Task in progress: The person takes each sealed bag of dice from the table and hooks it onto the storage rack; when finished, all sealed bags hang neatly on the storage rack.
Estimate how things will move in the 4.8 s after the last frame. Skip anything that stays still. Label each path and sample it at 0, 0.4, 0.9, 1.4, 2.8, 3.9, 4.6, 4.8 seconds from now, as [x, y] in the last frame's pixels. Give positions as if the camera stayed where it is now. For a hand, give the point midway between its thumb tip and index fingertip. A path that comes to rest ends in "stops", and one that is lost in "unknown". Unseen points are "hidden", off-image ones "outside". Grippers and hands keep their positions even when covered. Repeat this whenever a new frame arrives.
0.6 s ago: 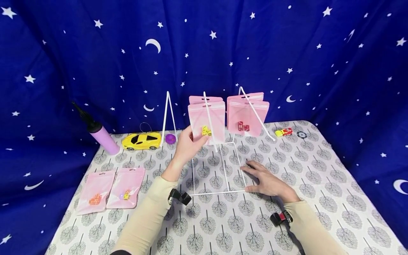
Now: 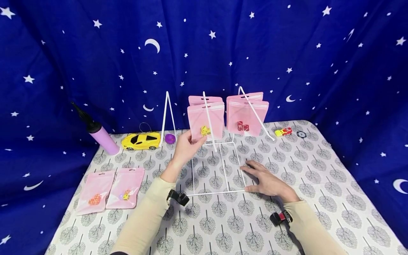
left hand: [211, 135] [209, 142] [205, 151] [200, 160] [139, 178] [130, 184] [131, 185] [133, 184]

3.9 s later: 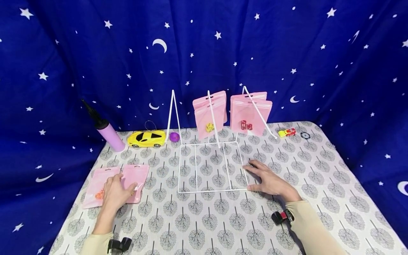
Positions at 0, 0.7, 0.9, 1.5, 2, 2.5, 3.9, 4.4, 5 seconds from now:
pink bag of multicolored dice: [131, 184] [131, 183] [132, 183] [132, 183] [132, 183] [132, 183] [139, 180] [145, 178] [149, 175]
left hand: [135, 180] [136, 181] [138, 180] [132, 180] [131, 181] [133, 181] [147, 182] [153, 179] [158, 176]

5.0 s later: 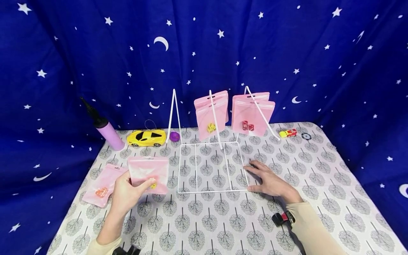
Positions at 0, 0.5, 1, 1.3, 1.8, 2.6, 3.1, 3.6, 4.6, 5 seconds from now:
pink bag of multicolored dice: [149, 176] [152, 174] [157, 171] [160, 169] [165, 167] [169, 161] [171, 155] [173, 146] [174, 127] [173, 122]
left hand: [158, 176] [162, 174] [167, 171] [169, 168] [175, 166] [179, 161] [180, 156] [182, 147] [182, 129] [181, 125]

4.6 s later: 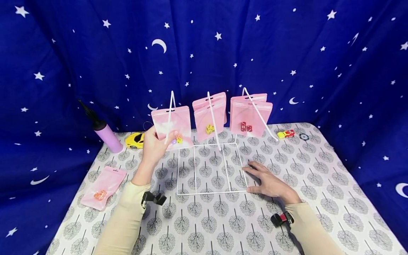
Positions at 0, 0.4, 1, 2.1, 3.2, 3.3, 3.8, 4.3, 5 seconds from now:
pink bag of multicolored dice: [173, 129] [172, 123] [172, 121] stops
left hand: [180, 130] [179, 126] [179, 124] [173, 137] [155, 157] [153, 158] [143, 166] [130, 174] [117, 182]

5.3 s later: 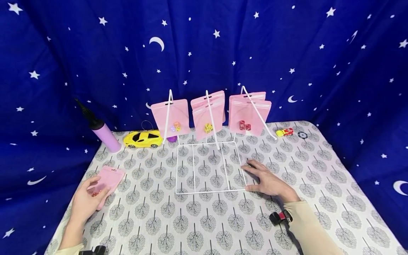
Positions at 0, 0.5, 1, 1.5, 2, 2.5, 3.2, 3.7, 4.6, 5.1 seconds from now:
pink bag of orange dice: [103, 187] [103, 187] [102, 187] [103, 186] [103, 187] [101, 187] [99, 187] [101, 186] [111, 175] [125, 169]
left hand: [111, 182] [103, 184] [99, 186] [99, 188] [100, 189] [100, 190] [101, 192] [108, 188] [120, 177] [133, 171]

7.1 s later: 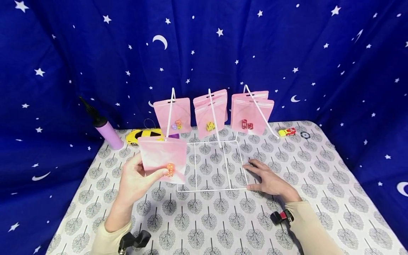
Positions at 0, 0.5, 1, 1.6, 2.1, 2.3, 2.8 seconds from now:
pink bag of orange dice: [164, 160] [167, 158] [169, 150] [172, 137] [173, 128] [173, 125] [173, 122]
left hand: [170, 163] [173, 160] [176, 153] [180, 139] [180, 131] [181, 128] [181, 127]

